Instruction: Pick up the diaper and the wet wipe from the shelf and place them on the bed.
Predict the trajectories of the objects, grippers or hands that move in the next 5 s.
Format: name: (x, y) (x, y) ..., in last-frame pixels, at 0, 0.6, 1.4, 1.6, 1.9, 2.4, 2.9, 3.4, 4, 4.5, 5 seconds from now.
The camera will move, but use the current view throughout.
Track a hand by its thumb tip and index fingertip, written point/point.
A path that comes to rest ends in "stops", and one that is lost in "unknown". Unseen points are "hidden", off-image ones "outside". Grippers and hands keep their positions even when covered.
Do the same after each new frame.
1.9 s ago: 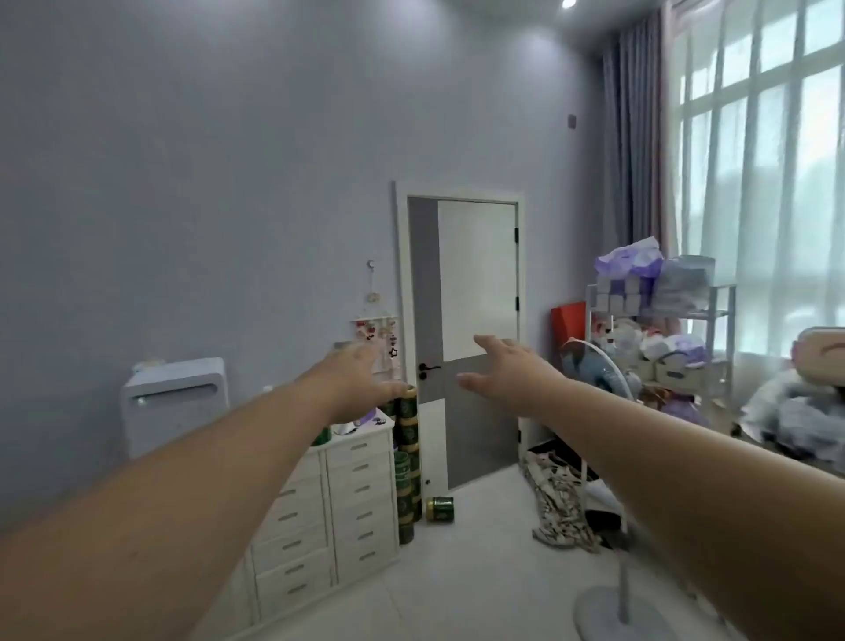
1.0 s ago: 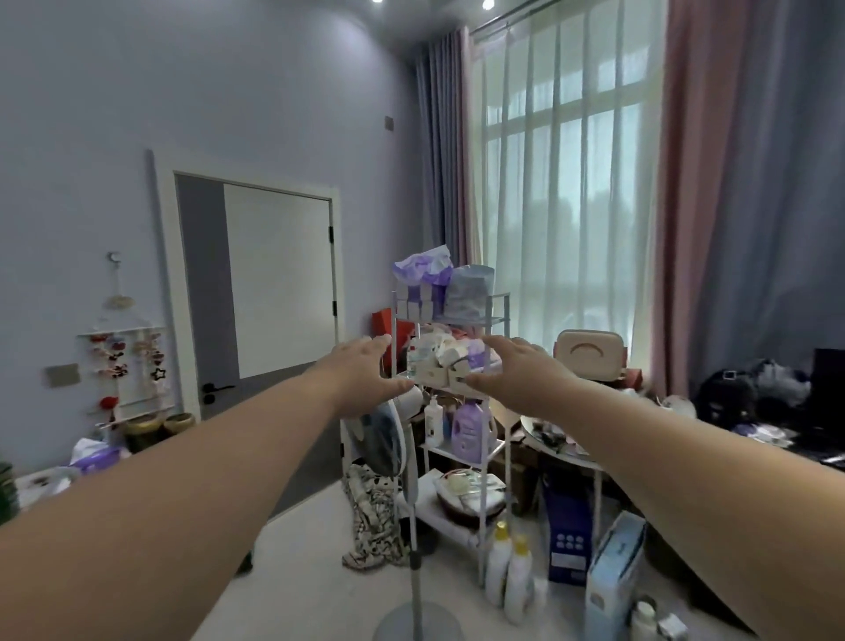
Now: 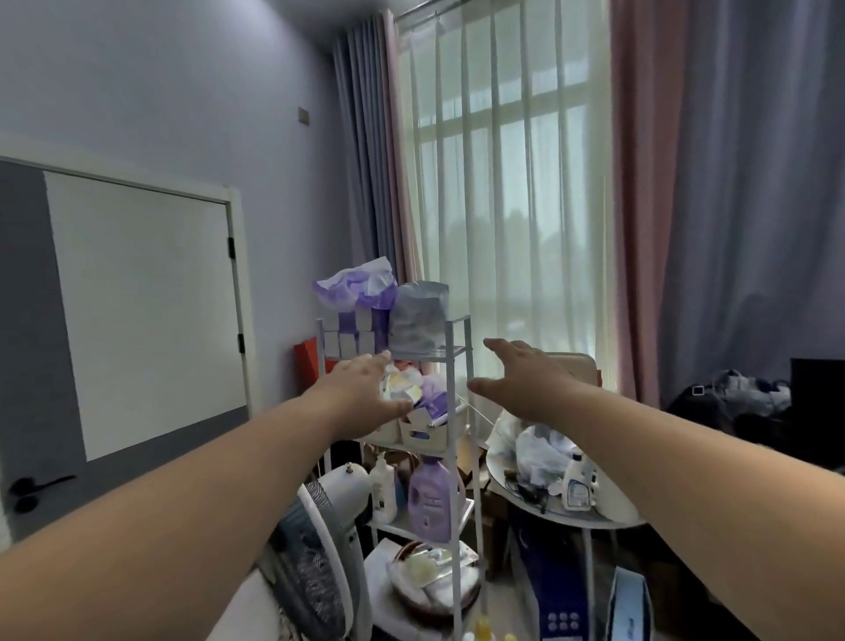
left hand: (412, 402)/(387, 350) (450, 344)/(424, 313) (428, 324)/(410, 299) (419, 324)/(404, 300) (414, 319)/(399, 296) (422, 315)/(418, 302) (417, 326)/(411, 319) (420, 332)/(411, 325) (427, 313)/(415, 293) (420, 293)/(418, 295) (421, 291)/(416, 294)
right hand: (468, 378)/(486, 334) (476, 339)/(480, 313) (446, 317)/(451, 298) (441, 312)/(443, 297) (431, 305)/(431, 296) (425, 298)/(426, 307) (425, 313)/(424, 314) (430, 304)/(429, 306) (430, 292)/(427, 292) (429, 297)/(429, 296) (427, 292)/(427, 288)

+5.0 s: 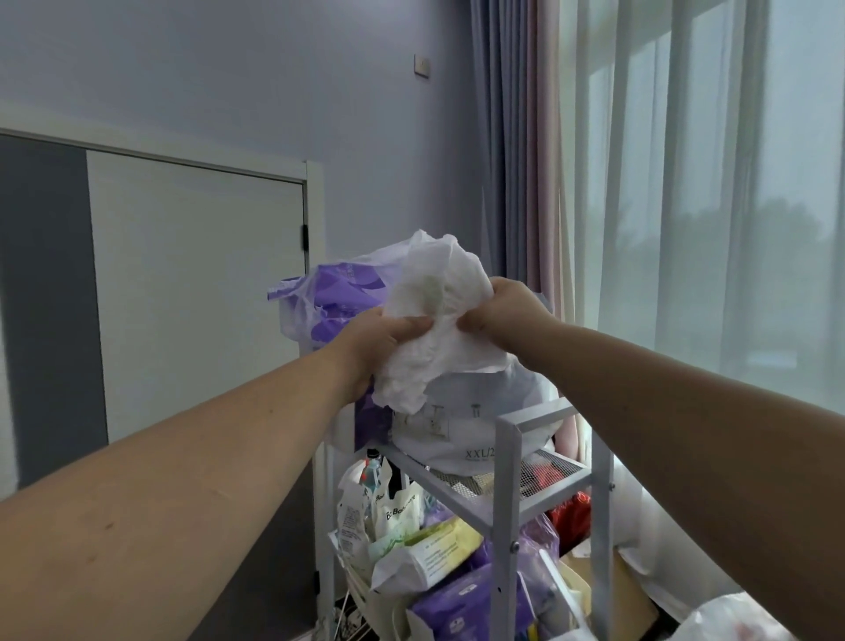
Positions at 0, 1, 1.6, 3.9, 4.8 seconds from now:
white diaper: (436, 321) (298, 355) (265, 381) (284, 551) (79, 515)
yellow and white wet wipes pack with green lid: (426, 556) (426, 556) (426, 556) (419, 547) (229, 545)
left hand: (432, 320)/(431, 324) (300, 340)/(247, 264) (218, 340)/(196, 353) (284, 499)/(254, 508) (54, 455)/(7, 465)
right hand: (463, 321)/(464, 310) (318, 290)/(325, 277) (296, 354)/(336, 367) (419, 525)/(437, 534) (223, 524)/(253, 519)

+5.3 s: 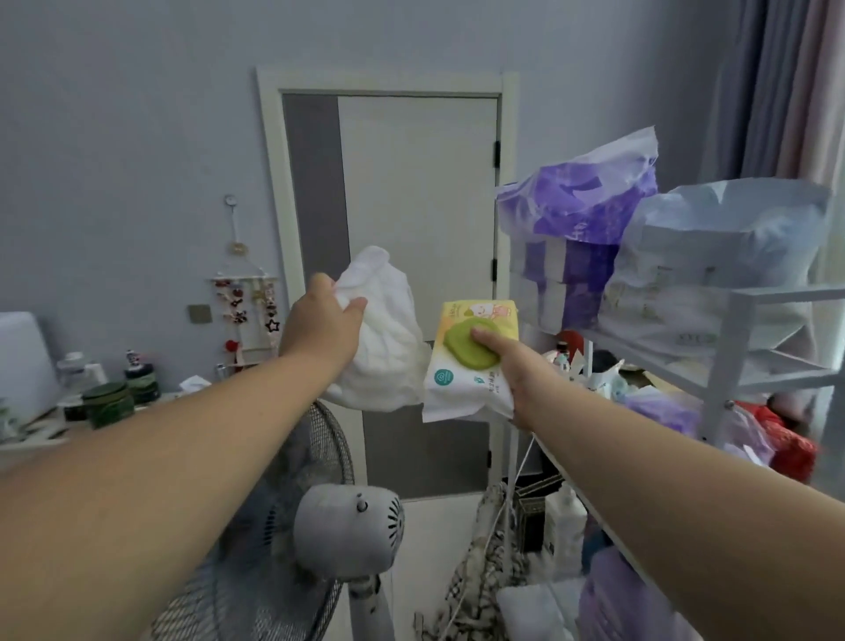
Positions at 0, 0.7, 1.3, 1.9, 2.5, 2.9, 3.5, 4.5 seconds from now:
white diaper: (379, 333) (217, 420) outside hidden hidden hidden hidden hidden
yellow and white wet wipes pack with green lid: (471, 359) (339, 428) outside hidden hidden hidden hidden hidden
left hand: (358, 294)/(336, 298) (173, 375)/(142, 387) outside unknown
right hand: (464, 336)/(471, 346) (338, 393)/(347, 398) outside unknown

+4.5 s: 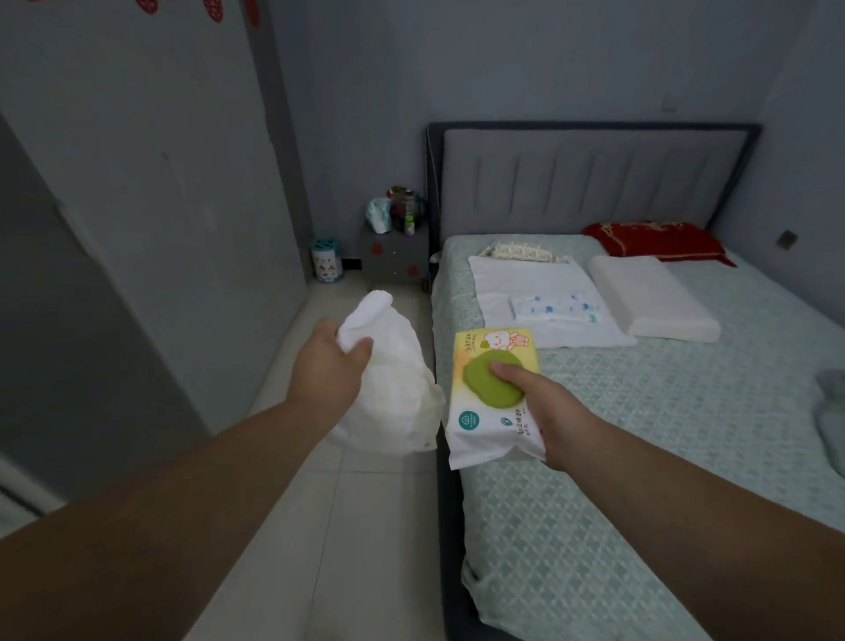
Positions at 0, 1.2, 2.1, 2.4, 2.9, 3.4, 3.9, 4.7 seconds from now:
white diaper: (387, 378) (417, 222) (507, 220) (529, 233) (560, 265) (552, 316) (519, 339) (517, 338)
yellow and white wet wipes pack with green lid: (494, 397) (464, 234) (535, 239) (554, 252) (585, 281) (573, 329) (562, 338) (572, 328)
left hand: (363, 337)/(346, 343) (411, 203)/(401, 206) (515, 205)/(506, 204) (539, 219)/(532, 217) (572, 252)/(565, 249) (564, 308)/(561, 301) (524, 330)/(520, 325) (573, 318)/(567, 327)
right hand: (488, 372)/(487, 377) (463, 220)/(465, 229) (538, 228)/(540, 241) (560, 242)/(559, 253) (591, 271)/(590, 284) (579, 319)/(579, 331) (569, 329)/(567, 339) (573, 322)/(574, 330)

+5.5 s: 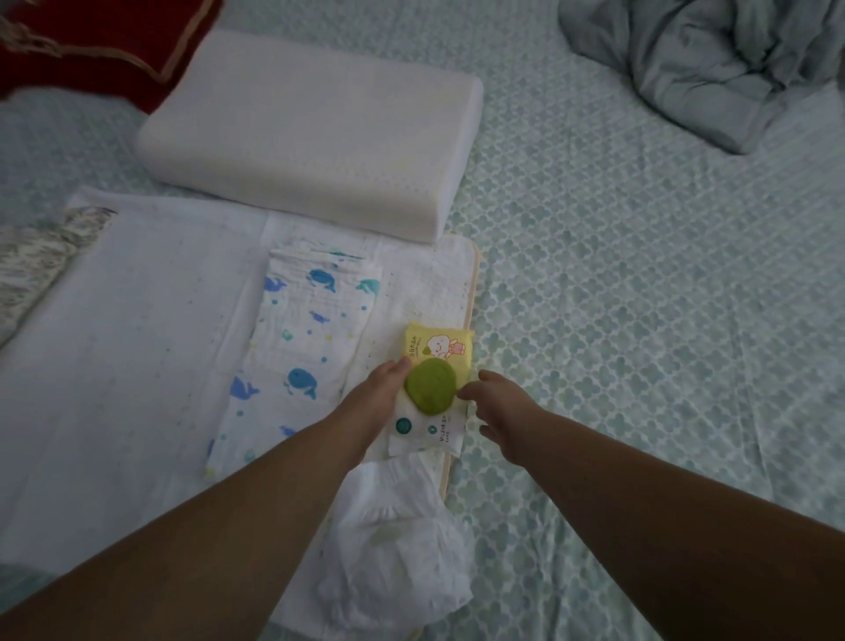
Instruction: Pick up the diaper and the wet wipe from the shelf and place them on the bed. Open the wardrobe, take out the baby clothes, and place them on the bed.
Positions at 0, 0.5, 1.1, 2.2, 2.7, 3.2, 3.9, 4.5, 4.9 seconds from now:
left hand: (402, 355)/(397, 360) (445, 385)/(417, 347) outside unknown
right hand: (461, 398)/(472, 379) (538, 412)/(551, 384) outside unknown

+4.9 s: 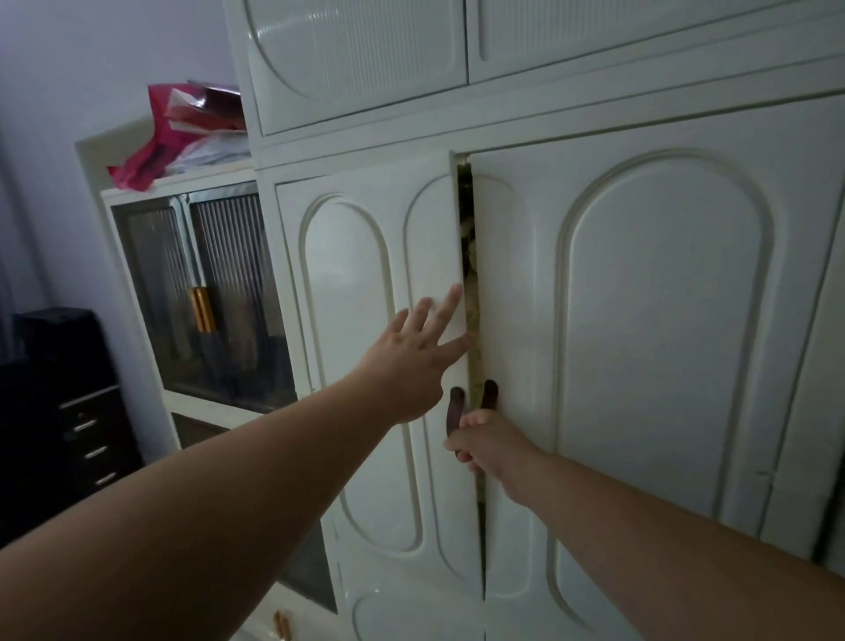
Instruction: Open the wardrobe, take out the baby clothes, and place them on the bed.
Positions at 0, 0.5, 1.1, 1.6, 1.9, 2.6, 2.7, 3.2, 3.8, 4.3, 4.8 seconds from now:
white left wardrobe door with arch panel: (385, 363) (364, 401) (250, 421) (205, 415) (207, 376) stops
white right wardrobe door with arch panel: (634, 377) (634, 377) (634, 377) (634, 377) (634, 377) (638, 389) (643, 383) (643, 385) (627, 454) (654, 506) (763, 585)
left hand: (433, 376)/(472, 329) (418, 376)/(429, 338) (188, 407)/(177, 352) (93, 403)/(77, 351) (158, 402)/(178, 348) (490, 432)/(457, 373) (503, 425)/(467, 369) (502, 405)/(489, 400) (508, 480)/(494, 460) (565, 574)/(533, 545) outside
right hand: (447, 444)/(456, 436) (425, 445)/(423, 459) (213, 508)/(205, 527) (148, 542)/(138, 513) (230, 491)/(222, 472) (480, 347)/(454, 324) (480, 342)/(447, 324) (486, 325)/(463, 311) (492, 384)/(477, 351) (547, 427)/(522, 400) outside/(782, 539)

